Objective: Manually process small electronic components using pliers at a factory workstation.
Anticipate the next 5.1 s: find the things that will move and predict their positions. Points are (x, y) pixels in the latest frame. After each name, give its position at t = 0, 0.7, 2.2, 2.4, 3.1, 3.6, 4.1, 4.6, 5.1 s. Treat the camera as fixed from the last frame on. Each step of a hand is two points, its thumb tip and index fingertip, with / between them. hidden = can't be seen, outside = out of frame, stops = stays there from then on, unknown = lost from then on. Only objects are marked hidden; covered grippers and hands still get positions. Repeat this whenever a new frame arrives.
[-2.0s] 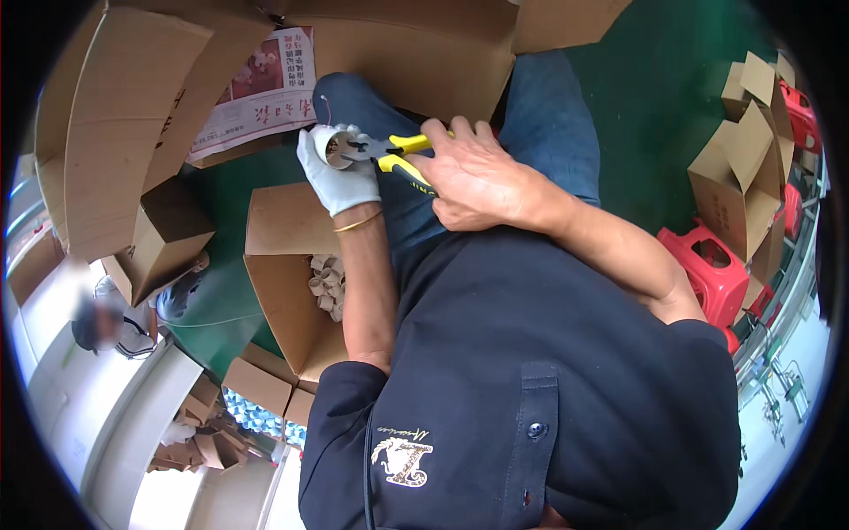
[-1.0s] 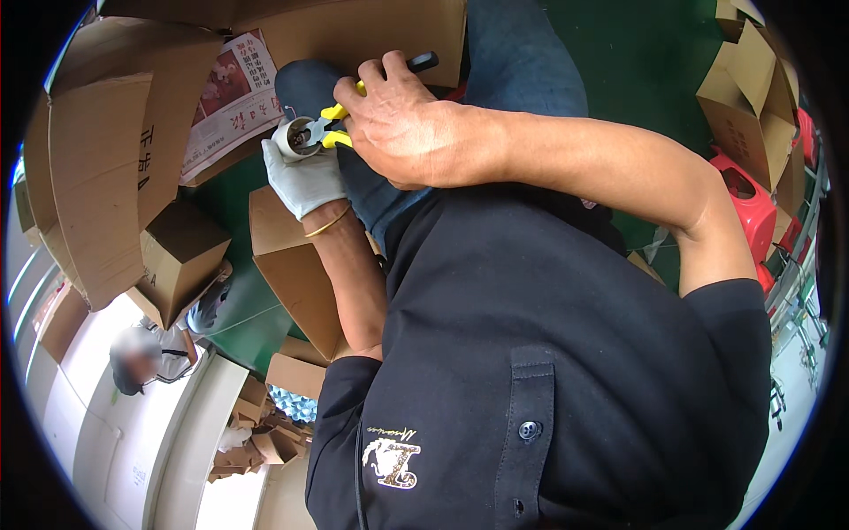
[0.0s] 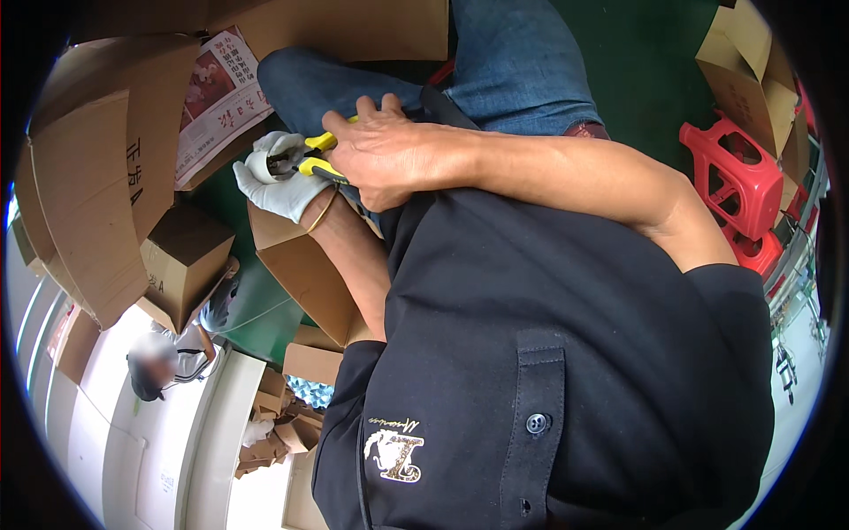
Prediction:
yellow and black pliers: (321, 155) (318, 151) (420, 44) (420, 48) (373, 75) (342, 111) (332, 104) (329, 115) (330, 124)
white lamp socket: hidden hidden hidden hidden (255, 76) (271, 115) (280, 109) (278, 115) (266, 125)
left hand: (231, 171)/(254, 159) (227, 167)/(258, 158) outside outside (221, 74)/(245, 45) (238, 125)/(260, 95) (244, 117)/(265, 88) (238, 122)/(259, 97) (229, 132)/(251, 125)
right hand: (377, 172)/(365, 159) (369, 173)/(352, 149) (467, 97)/(411, 50) (465, 100)/(412, 52) (447, 109)/(392, 85) (406, 136)/(378, 123) (391, 134)/(372, 120) (381, 152)/(373, 132) (383, 147)/(372, 132)

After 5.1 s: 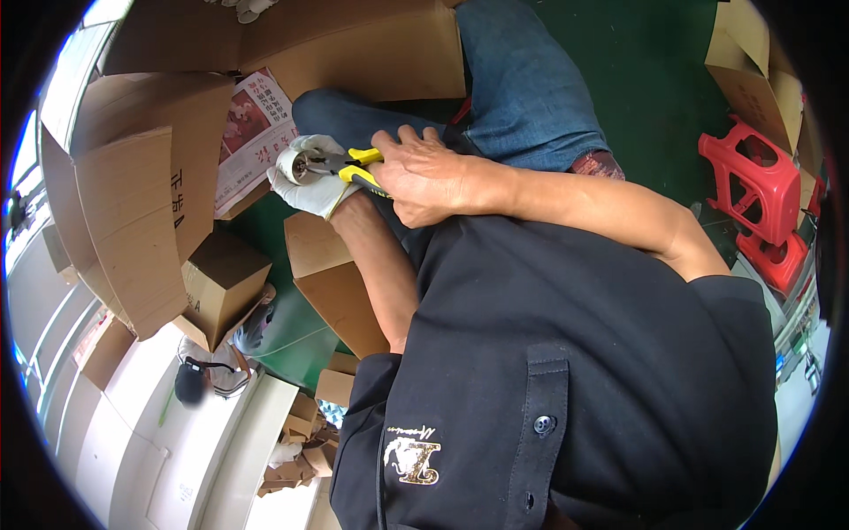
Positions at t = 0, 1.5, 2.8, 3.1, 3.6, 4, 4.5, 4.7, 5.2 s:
yellow and black pliers: (358, 166) (359, 161) (354, 164) (352, 182) (409, 109) (454, 93) (447, 90) (431, 93) (361, 153)
white lamp socket: (300, 166) (312, 159) (302, 160) (302, 213) hidden hidden hidden hidden hidden
white lamp socket: hidden hidden hidden hidden hidden hidden (330, 1) (288, 58) (300, 151)
left hand: (267, 172)/(286, 165) (274, 162)/(306, 150) (263, 164)/(293, 153) (266, 216)/(284, 207) (280, 225)/(268, 222) outside outside (263, 47)/(282, 41) (272, 151)/(285, 134)
right hand: (407, 186)/(396, 172) (414, 193)/(405, 183) (399, 196)/(387, 180) (404, 207)/(379, 200) (458, 158)/(404, 131) (488, 146)/(444, 111) (485, 144)/(439, 109) (475, 143)/(426, 112) (426, 171)/(382, 159)

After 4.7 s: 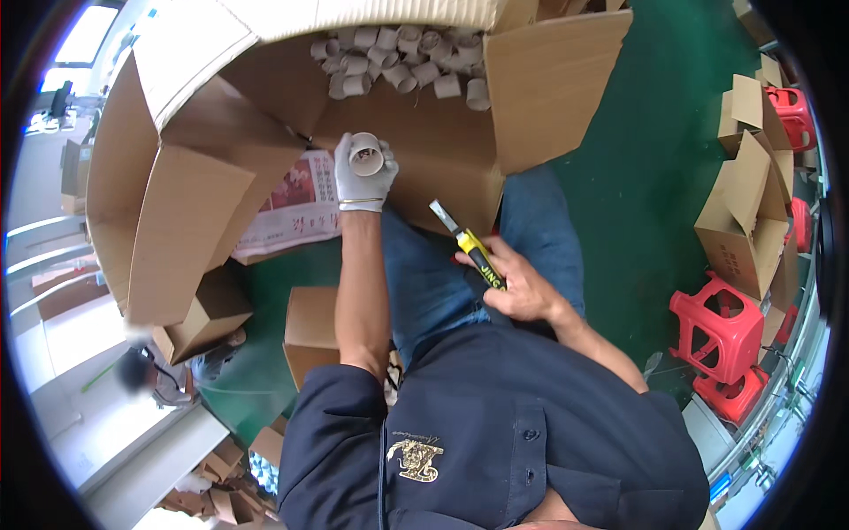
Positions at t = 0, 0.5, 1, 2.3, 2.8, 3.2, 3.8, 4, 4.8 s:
yellow and black pliers: (472, 245) (405, 272) (400, 266) (389, 284) stops
white lamp socket: (366, 156) (347, 243) (360, 252) (346, 267) (338, 267) (346, 267) (351, 266) (353, 266) (345, 268)
left hand: (351, 136)/(367, 139) (324, 231)/(341, 223) (330, 238)/(347, 230) (315, 249)/(331, 254) (312, 254)/(324, 253) (319, 255)/(331, 255) (324, 255)/(339, 255) (326, 251)/(345, 252) (322, 249)/(337, 253)
right hand: (492, 294)/(463, 258) (450, 305)/(419, 283) (439, 297)/(416, 276) (423, 314)/(420, 306) (429, 318)/(414, 303) (424, 323)/(418, 305) (423, 323)/(411, 295) (421, 321)/(404, 270) (424, 324)/(397, 269)

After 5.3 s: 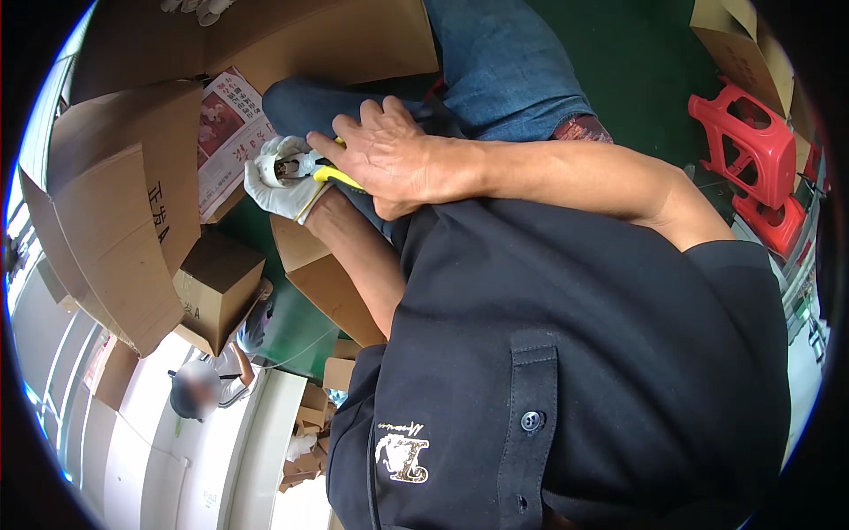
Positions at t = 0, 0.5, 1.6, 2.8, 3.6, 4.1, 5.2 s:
yellow and black pliers: (328, 166) (324, 172) (324, 176) (418, 23) (459, 24) (399, 73) (333, 131)
white lamp socket: hidden hidden hidden hidden outside (237, 122) (299, 153)
left hand: (243, 166)/(262, 159) (242, 170)/(259, 163) (242, 170)/(260, 164) (252, 104)/(242, 105) outside (214, 136)/(233, 106) (259, 155)/(278, 128)
right hand: (385, 183)/(328, 137) (384, 191)/(332, 142) (380, 203)/(334, 144) (446, 72)/(432, 46) (476, 94)/(413, 48) (450, 105)/(390, 83) (390, 132)/(373, 123)

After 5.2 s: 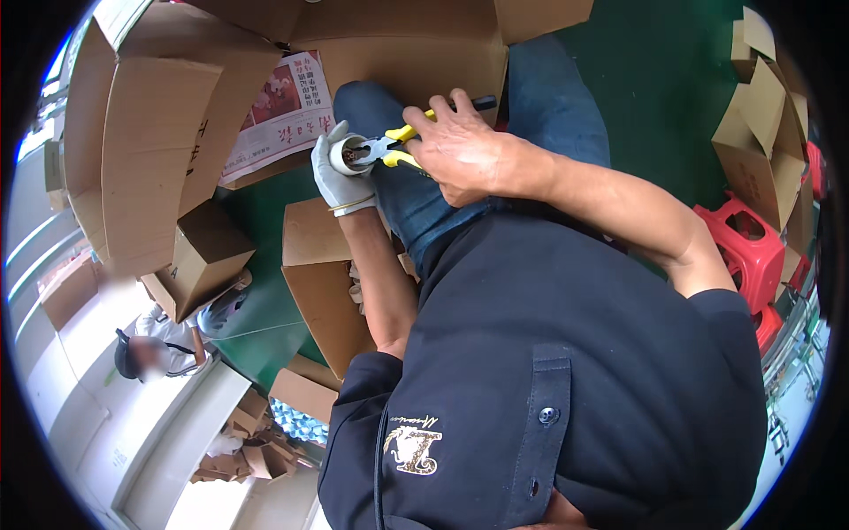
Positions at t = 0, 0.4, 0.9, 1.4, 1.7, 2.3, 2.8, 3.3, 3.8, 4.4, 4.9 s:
yellow and black pliers: (401, 146) (395, 158) (379, 193) (378, 195) (373, 190) (375, 189) (378, 190) (379, 188) (384, 187) (376, 191) (406, 146)
white lamp socket: (352, 155) (344, 164) (329, 189) (329, 192) (322, 190) (329, 188) (325, 188) (326, 184) (335, 184) (322, 185) hidden
left hand: (316, 140)/(343, 124) (300, 150)/(335, 129) (285, 194)/(317, 163) (295, 178)/(318, 172) (291, 178)/(310, 170) (298, 174)/(314, 165) (292, 177)/(305, 165) (295, 171)/(310, 163) (305, 169)/(318, 165) (289, 176)/(303, 169) (309, 289)/(310, 296)
right hand: (449, 165)/(437, 152) (439, 185)/(433, 170) (428, 225)/(419, 218) (415, 240)/(411, 224) (416, 224)/(407, 201) (418, 228)/(409, 207) (422, 228)/(414, 210) (424, 230)/(414, 206) (424, 224)/(415, 205) (418, 233)/(410, 211) (446, 191)/(417, 171)

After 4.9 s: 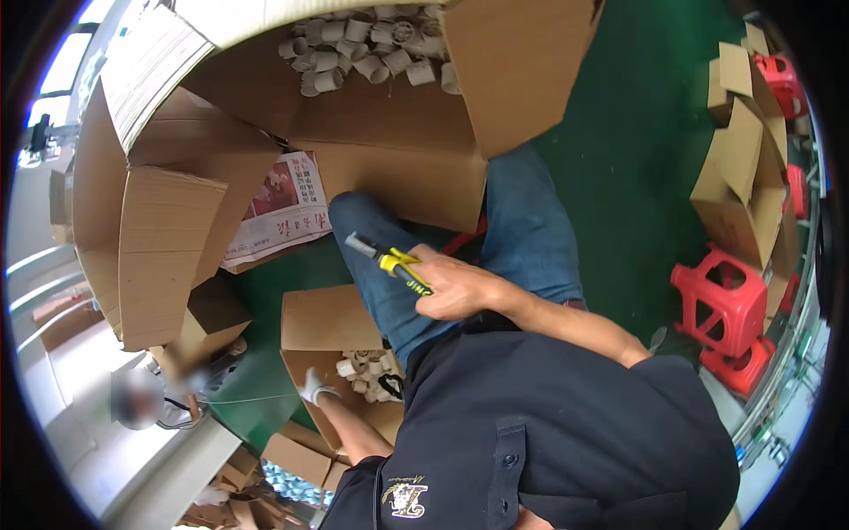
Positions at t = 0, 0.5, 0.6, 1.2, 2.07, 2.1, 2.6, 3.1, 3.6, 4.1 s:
yellow and black pliers: (397, 264) (484, 232) (488, 233) (462, 226) (409, 243) (410, 242) (399, 242) (394, 249) stops
white lamp socket: hidden hidden hidden (356, 175) (355, 217) (355, 217) (355, 223) (352, 226) stops
left hand: (306, 364)/(306, 370) (423, 87)/(416, 69) (437, 85)/(431, 69) (330, 162)/(355, 160) (325, 215)/(348, 195) (326, 216)/(348, 196) (326, 217)/(345, 207) (324, 223)/(342, 210) (322, 220)/(343, 213) (323, 212)/(345, 217)
right hand: (431, 306)/(406, 285) (500, 287)/(468, 239) (502, 284)/(472, 237) (487, 277)/(453, 238) (443, 276)/(432, 257) (444, 276)/(433, 257) (438, 277)/(432, 262) (425, 287)/(424, 272) stops

